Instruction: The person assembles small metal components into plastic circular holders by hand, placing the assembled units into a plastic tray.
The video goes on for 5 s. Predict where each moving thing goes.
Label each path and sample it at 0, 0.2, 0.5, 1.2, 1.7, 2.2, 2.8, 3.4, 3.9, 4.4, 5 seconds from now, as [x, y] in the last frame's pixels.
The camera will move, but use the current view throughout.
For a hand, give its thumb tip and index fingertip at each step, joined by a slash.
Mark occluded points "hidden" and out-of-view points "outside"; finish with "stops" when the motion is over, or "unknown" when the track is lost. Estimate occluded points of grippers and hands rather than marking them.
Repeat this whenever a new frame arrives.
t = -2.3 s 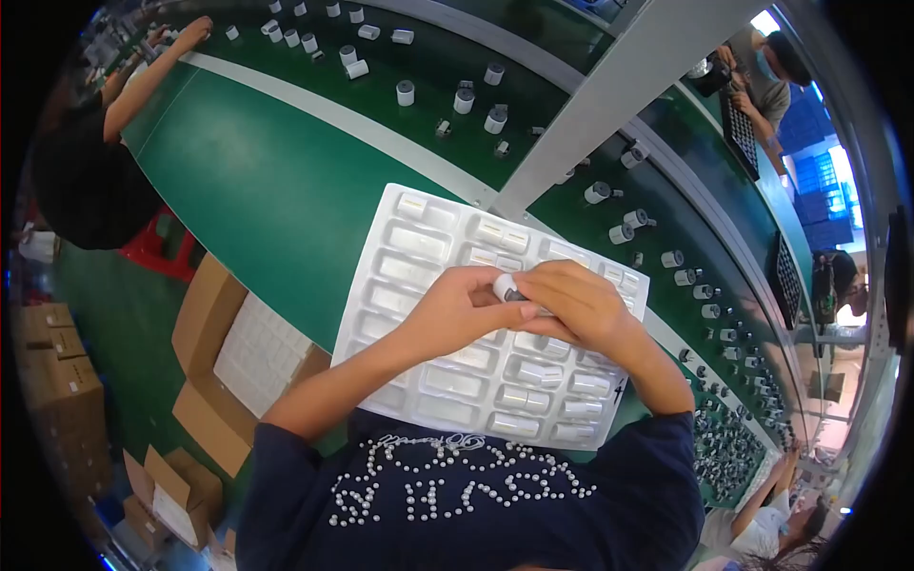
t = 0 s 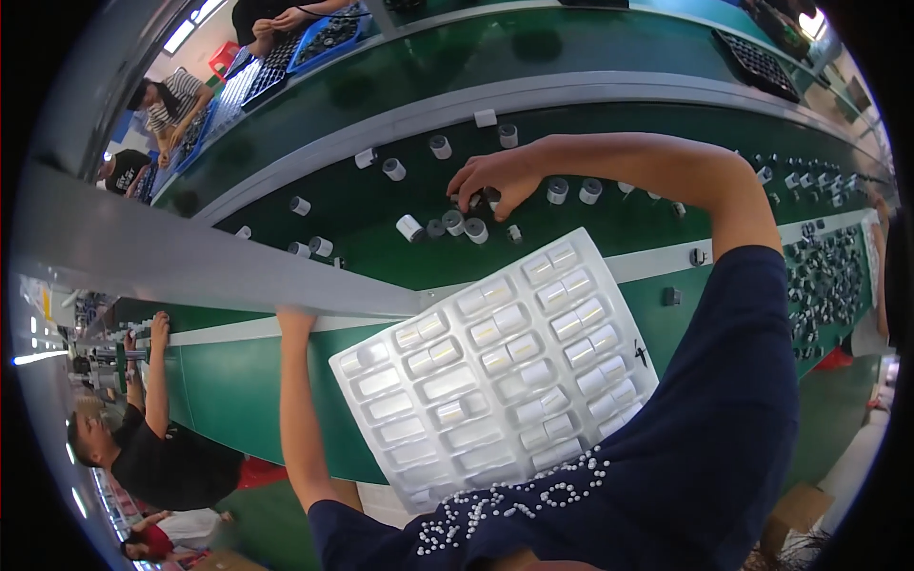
bunch of dark metal components: [486, 198] [473, 195] [456, 191] [521, 142] [491, 164] [460, 188] [617, 155] hidden hidden hidden hidden
bunch of dark metal components: hidden hidden [412, 367] hidden hidden hidden [625, 275] [662, 349] stops
left hand: [315, 291]/[307, 276] [292, 299]/[292, 295] [427, 353]/[433, 325] [435, 233]/[423, 220] [489, 249]/[486, 222] [457, 241]/[454, 220] [636, 286]/[639, 260] [624, 291]/[641, 246] [408, 195]/[390, 186] [402, 188]/[367, 165] [652, 319]/[667, 302]
right hand: [505, 216]/[468, 214] [480, 219]/[454, 207] [473, 211]/[451, 197] [540, 162]/[506, 148] [468, 220]/[430, 206] [463, 211]/[442, 188] [600, 123]/[597, 129] [732, 233]/[738, 226] [535, 195]/[497, 173] [502, 169]/[500, 159] [589, 223]/[564, 186]

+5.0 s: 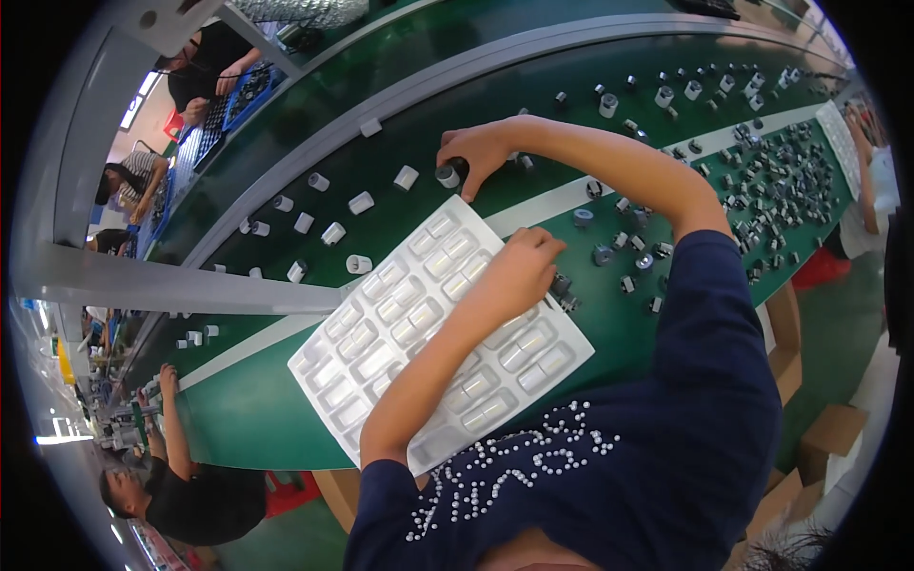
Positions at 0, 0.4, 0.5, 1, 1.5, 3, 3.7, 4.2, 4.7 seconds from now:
white cylindrical holder: hidden hidden hidden hidden hidden [359, 347] [351, 345] [391, 349] [395, 354]
dark round metal component: hidden hidden hidden hidden hidden [558, 149] [421, 305] [388, 347] [383, 357]
left hand: [551, 267]/[562, 247] [545, 281]/[554, 253] [544, 281]/[554, 254] [502, 227]/[506, 207] [467, 150]/[476, 133] [547, 232]/[537, 221] [354, 358]/[346, 341] [355, 364]/[369, 344] [365, 363]/[376, 343]
right hand: [472, 198]/[448, 173] [470, 212]/[462, 195] [479, 213]/[469, 200] [569, 245]/[564, 228] [575, 154]/[577, 141] [565, 148]/[546, 138] [437, 314]/[412, 299] [409, 354]/[374, 337] [404, 363]/[372, 349]

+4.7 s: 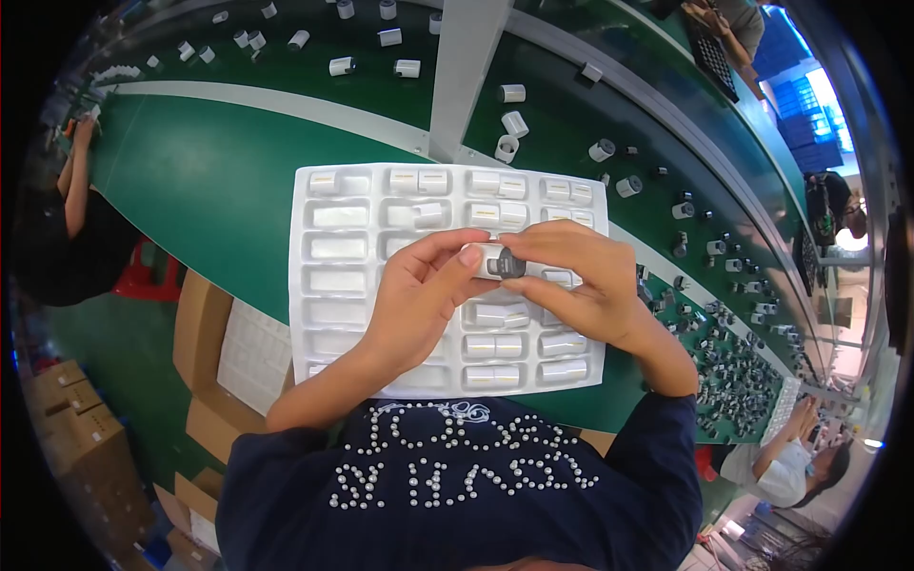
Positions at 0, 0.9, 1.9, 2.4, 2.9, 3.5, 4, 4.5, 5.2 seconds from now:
white cylindrical holder: hidden hidden [487, 239] [494, 245] [546, 143] hidden hidden hidden hidden
dark round metal component: hidden hidden [615, 165] [516, 257] hidden hidden hidden hidden hidden
white cylindrical holder: [404, 180] [404, 180] [404, 180] [404, 180] [404, 180] [396, 182] [433, 199] [460, 222] hidden
dark round metal component: hidden hidden hidden hidden hidden hidden [559, 137] [502, 206] hidden
left hand: [469, 249]/[487, 235] [493, 315]/[497, 264] [482, 239]/[490, 213] [484, 249]/[500, 224] [480, 245]/[483, 210] [400, 191]/[398, 166] [407, 189]/[431, 177] [437, 206]/[449, 209] [474, 244]/[485, 224]
right hand: [519, 288]/[516, 250] [584, 114]/[585, 88] [632, 168]/[601, 140] [526, 280]/[515, 237] [549, 169]/[554, 141] [557, 124]/[569, 106] [547, 151]/[548, 130] [502, 224]/[495, 174] [478, 257]/[462, 228]

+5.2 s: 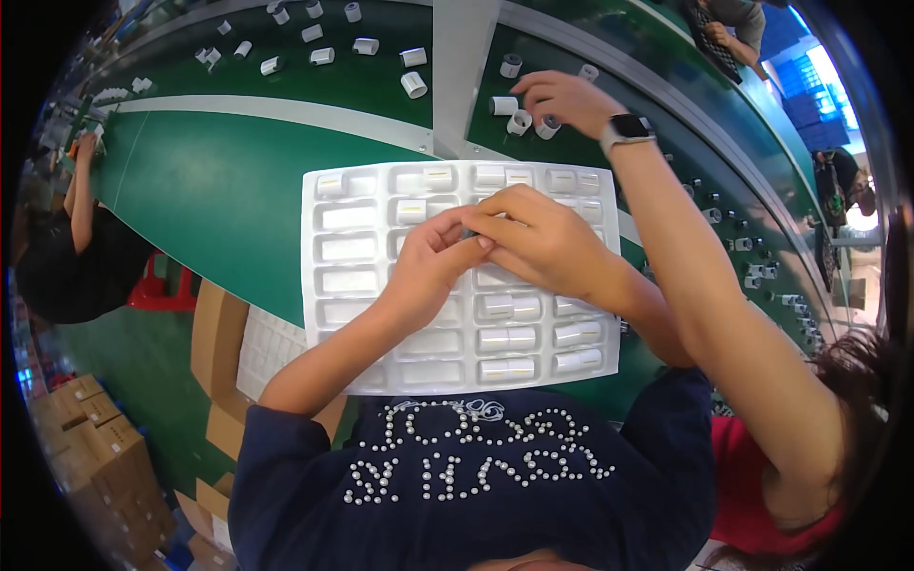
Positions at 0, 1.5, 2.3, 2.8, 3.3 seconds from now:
white cylindrical holder: [411, 211] hidden [444, 217] [454, 250] [461, 246]
dark round metal component: hidden hidden [515, 178] [479, 253] [479, 253]
left hand: [482, 239]/[492, 217] [416, 231]/[416, 193] [416, 197]/[448, 208] [449, 210]/[467, 238] [459, 203]/[466, 249]
right hand: [487, 252]/[468, 224] [556, 133]/[551, 97] [524, 179]/[503, 139] [501, 268]/[470, 215] [500, 266]/[476, 240]

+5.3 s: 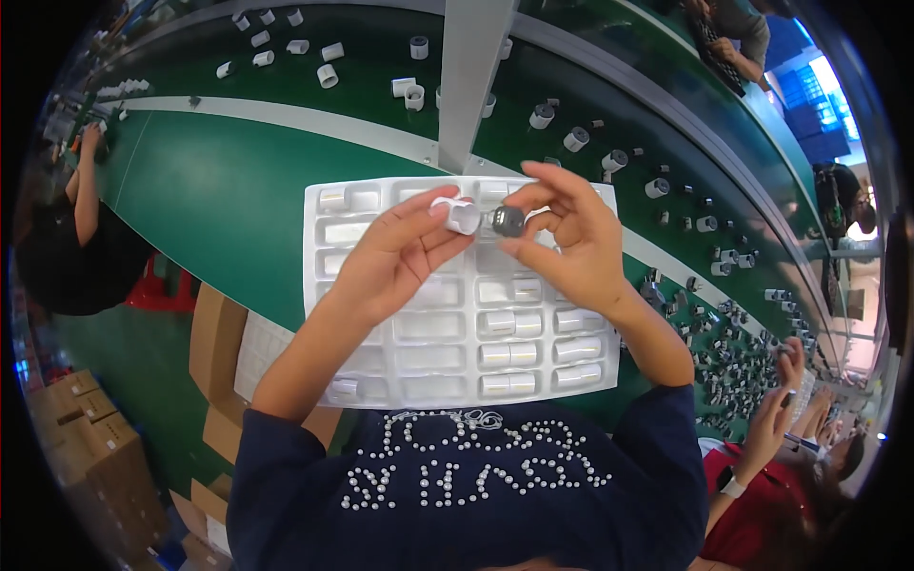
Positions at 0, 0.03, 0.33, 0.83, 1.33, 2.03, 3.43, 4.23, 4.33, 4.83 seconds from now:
white cylindrical holder: [458, 216] [461, 220] [468, 229] [469, 232] [594, 160] hidden hidden hidden hidden hidden
dark round metal component: [507, 221] [503, 227] [497, 238] [475, 245] [603, 159] hidden hidden hidden hidden hidden
dark round metal component: hidden hidden [550, 163] [550, 163] [550, 163] hidden [471, 311] [447, 318] [426, 299] hidden
white cylindrical holder: [334, 200] [334, 200] [334, 200] [334, 200] [334, 200] [334, 200] [334, 200] [334, 200] [334, 200] [359, 185]
left hand: [437, 210]/[452, 190] [441, 215]/[459, 194] [459, 228]/[469, 201] [490, 249]/[489, 214] [445, 311]/[449, 282] [439, 313]/[452, 294] [406, 292]/[430, 277] [449, 316]/[456, 288] [440, 304]/[447, 272] [378, 209]/[382, 170]
right hand: [516, 237]/[521, 163] [511, 250]/[521, 167] [509, 259]/[512, 213] [491, 271]/[486, 238] [593, 165]/[604, 148] [511, 158]/[516, 140] [465, 325]/[481, 278] [456, 335]/[459, 307] [440, 324]/[443, 298] [546, 151]/[563, 141]

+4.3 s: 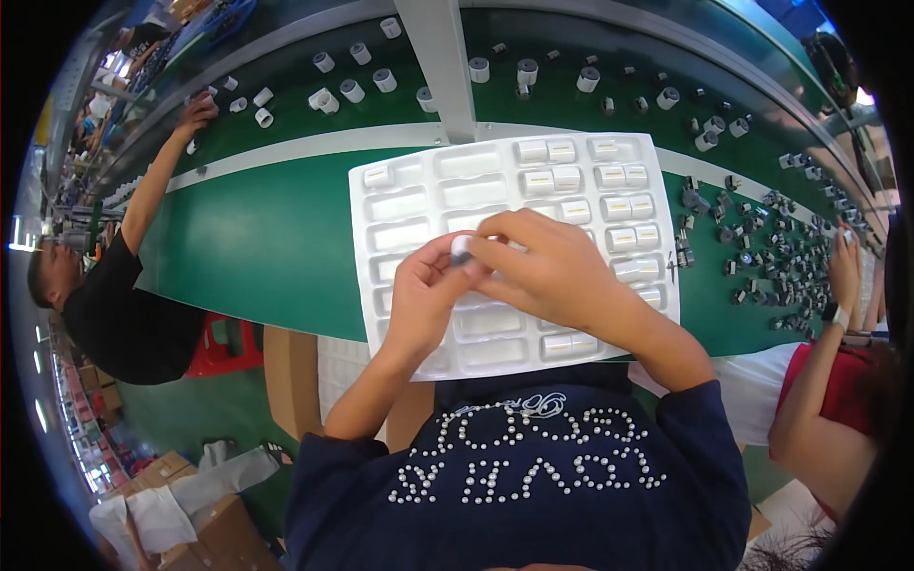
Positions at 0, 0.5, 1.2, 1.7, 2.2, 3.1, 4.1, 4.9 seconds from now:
white cylindrical holder: [376, 176] [366, 177] [402, 218] [467, 234] [505, 227] hidden hidden hidden
dark round metal component: hidden [540, 90] [516, 73] [511, 221] [494, 256] hidden hidden hidden
white cylindrical holder: [411, 371] [411, 371] [411, 371] hidden hidden hidden [497, 228] [511, 228]
dark round metal component: hidden hidden hidden hidden hidden hidden [554, 194] [542, 227]
left hand: [477, 262]/[477, 231] [396, 197]/[386, 161] [378, 217]/[394, 191] [438, 245]/[455, 216] [469, 250]/[480, 219] [553, 302]/[562, 270] [483, 226]/[495, 205] [507, 230]/[505, 205]
right hand: [482, 279]/[475, 252] [534, 93]/[547, 80] [512, 78]/[517, 59] [513, 242]/[509, 186] [510, 268]/[506, 240] [586, 103]/[597, 78] [560, 195]/[537, 177] [549, 247]/[543, 209]

